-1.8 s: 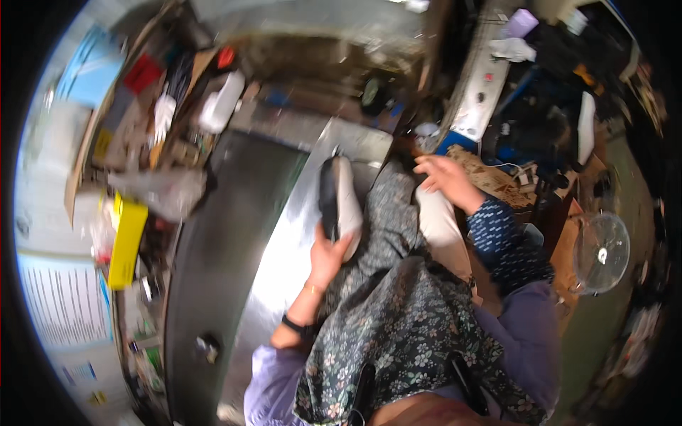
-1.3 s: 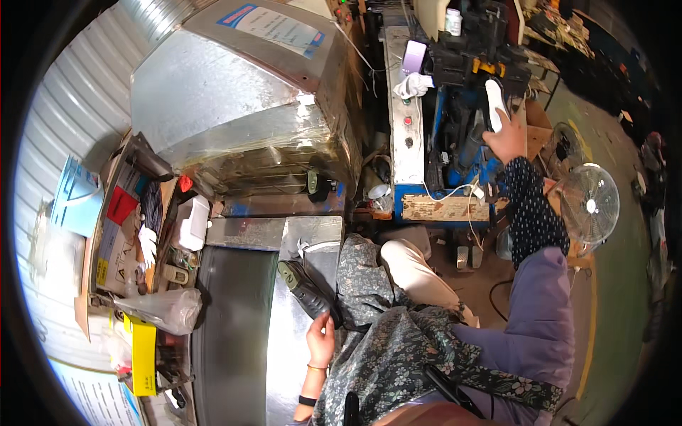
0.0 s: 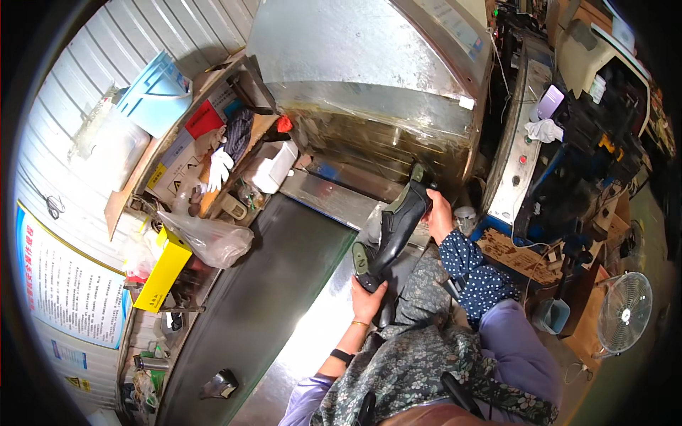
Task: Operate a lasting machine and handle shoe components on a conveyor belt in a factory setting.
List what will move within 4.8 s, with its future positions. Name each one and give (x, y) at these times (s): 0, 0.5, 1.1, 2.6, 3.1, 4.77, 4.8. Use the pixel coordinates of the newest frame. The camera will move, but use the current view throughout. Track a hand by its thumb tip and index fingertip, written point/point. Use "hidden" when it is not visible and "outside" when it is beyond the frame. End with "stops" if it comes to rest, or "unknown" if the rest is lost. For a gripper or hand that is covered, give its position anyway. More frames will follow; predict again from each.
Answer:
black leather shoe on a last with white insole: (371, 277) (368, 269) (368, 265) stops
black leather shoe on a last with white insole: (401, 222) (402, 186) (389, 186) (368, 179) (390, 172) stops
right hand: (430, 189)/(424, 194) (424, 187)/(435, 173) (403, 196)/(401, 187) (373, 180)/(375, 168) (400, 243)/(396, 233) stops

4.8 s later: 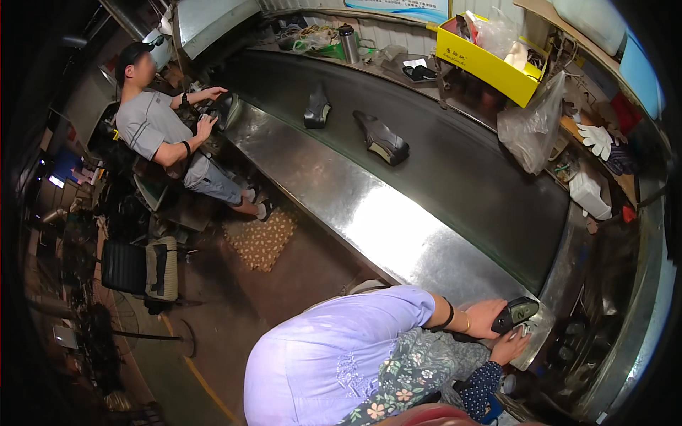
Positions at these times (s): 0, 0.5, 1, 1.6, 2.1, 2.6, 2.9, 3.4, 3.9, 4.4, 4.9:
black leather shoe on a last with white insole: (515, 315) (515, 315) (517, 316) (513, 310) (517, 412) hidden hidden hidden hidden hidden hidden
black leather shoe on a last with white insole: (383, 140) (383, 140) (383, 140) (383, 140) (383, 140) (383, 140) (383, 140) (383, 140) (383, 140) (402, 150) (428, 143)
left hand: (496, 334)/(506, 302) (496, 333)/(506, 300) (496, 333)/(505, 306) (493, 323)/(504, 291) (478, 378)/(496, 375) (444, 364)/(449, 364) (448, 359)/(451, 360) (455, 357)/(456, 357) (472, 312)/(478, 308) (406, 150)/(380, 151) (412, 155)/(409, 129)
right hand: (512, 333)/(524, 328) (513, 334)/(524, 329) (510, 331)/(522, 328) (496, 335)/(503, 333) (492, 417)/(516, 408) unknown

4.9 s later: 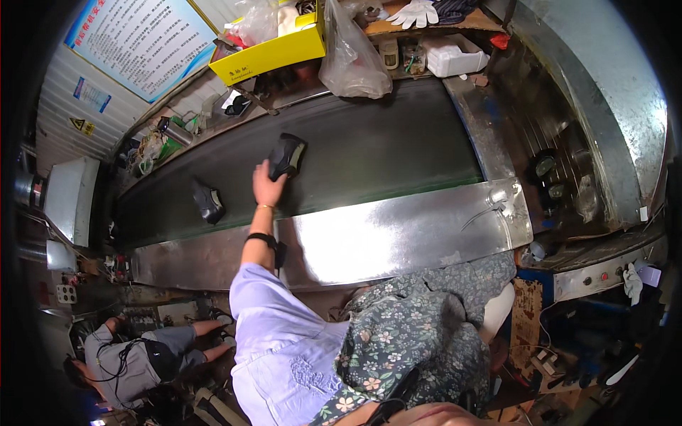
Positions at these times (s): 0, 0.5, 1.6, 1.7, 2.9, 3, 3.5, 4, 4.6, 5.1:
black leather shoe on a last with white insole: (285, 158) (339, 170) (496, 308) (496, 309) (488, 299) (491, 297) (504, 293) (493, 291) (492, 271) (488, 265)
left hand: (284, 177)/(264, 159) (324, 201)/(337, 203) (490, 297)/(510, 267) (492, 294)/(512, 266) (498, 286)/(506, 273) (500, 282)/(508, 273) (507, 264)/(503, 270) (493, 272)/(477, 269) (477, 263)/(459, 267) (467, 266)/(450, 269)
right hand: (495, 342)/(496, 339) (523, 286)/(523, 280) (493, 298)/(494, 290) (495, 299)/(493, 295) (479, 306)/(485, 300) (479, 303)/(488, 299) (503, 303)/(503, 292) (489, 296)/(491, 291) (483, 280)/(484, 271) (482, 271)/(485, 266)

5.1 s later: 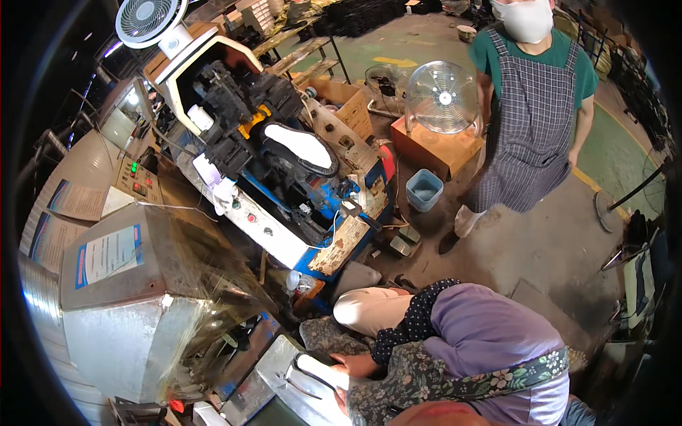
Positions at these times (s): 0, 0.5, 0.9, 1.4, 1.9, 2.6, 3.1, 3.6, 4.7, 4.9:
black leather shoe on a last with white insole: (299, 148) (299, 148) (299, 148) (299, 148) (285, 142) (299, 338) (376, 373) (245, 357) (235, 351) (235, 351)
black leather shoe on a last with white insole: (323, 373) (329, 368) (338, 363) (335, 363) (304, 420) (317, 416) (317, 416) (310, 406) (283, 215) (272, 143)
left hand: (337, 383)/(352, 381) (334, 383)/(341, 377) (354, 385)/(352, 382) (363, 379)/(355, 372) (341, 421)/outside (284, 374)/(286, 354) (341, 402)/(322, 401) (318, 403)/(304, 416) (348, 351)/(345, 345) (364, 356)/(359, 352)
right hand: (331, 371)/(329, 357) (343, 367)/(336, 354) (347, 356)/(341, 344) (345, 355)/(342, 344) (288, 160)/(278, 138) (338, 358)/(301, 322) (365, 365)/(350, 367) (254, 382)/(240, 373) (319, 232)/(298, 209) (292, 164)/(279, 142)

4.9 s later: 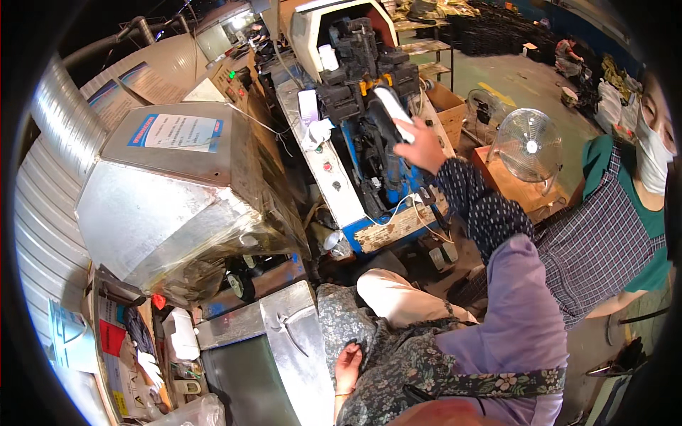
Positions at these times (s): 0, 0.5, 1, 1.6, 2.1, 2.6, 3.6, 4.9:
black leather shoe on a last with white insole: (390, 117) (392, 117) (388, 107) (378, 92) (379, 90) (380, 89) (379, 85) (348, 289)
left hand: (358, 352)/(355, 345) (357, 349)/(354, 343) (361, 344)/(358, 338) (355, 342)/(355, 340) (349, 339)/(353, 340) (349, 336)/(353, 338) (351, 335)/(354, 336) (319, 296)/(303, 280)
right hand: (400, 149)/(398, 121) (394, 149)/(392, 121) (390, 138)/(387, 112) (378, 117)/(377, 94) (379, 115)/(376, 91) (378, 113)/(377, 91) (380, 104)/(388, 86) (380, 319)/(363, 283)

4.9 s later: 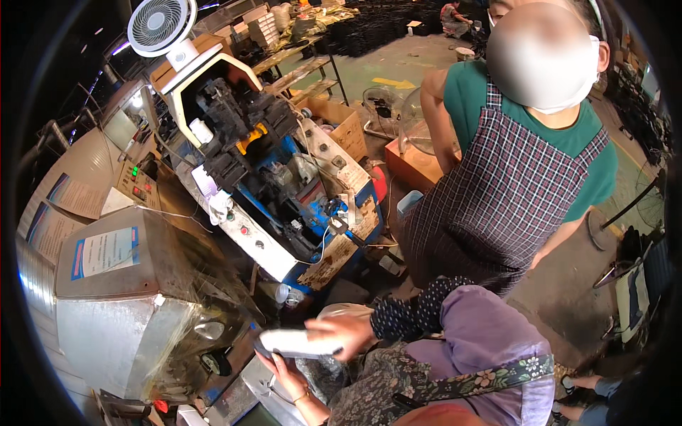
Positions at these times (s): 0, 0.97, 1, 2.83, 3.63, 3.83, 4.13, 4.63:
black leather shoe on a last with white insole: (298, 344) (332, 386) (328, 389) (311, 409) (217, 392) (215, 387) (203, 389) (203, 389)
left hand: (275, 359)/(259, 350) (320, 372)/(296, 374) (321, 372)/(297, 374) (302, 405)/(308, 394) (234, 398)/(219, 402) (233, 392)/(226, 395) (277, 385)/(275, 380) outside
right hand: (341, 359)/(307, 335) (326, 370)/(324, 364) (329, 371)/(324, 365) (350, 392)/(325, 384) (342, 340)/(338, 339) (345, 340)/(341, 339) (341, 345)/(338, 344) (341, 344)/(337, 343)

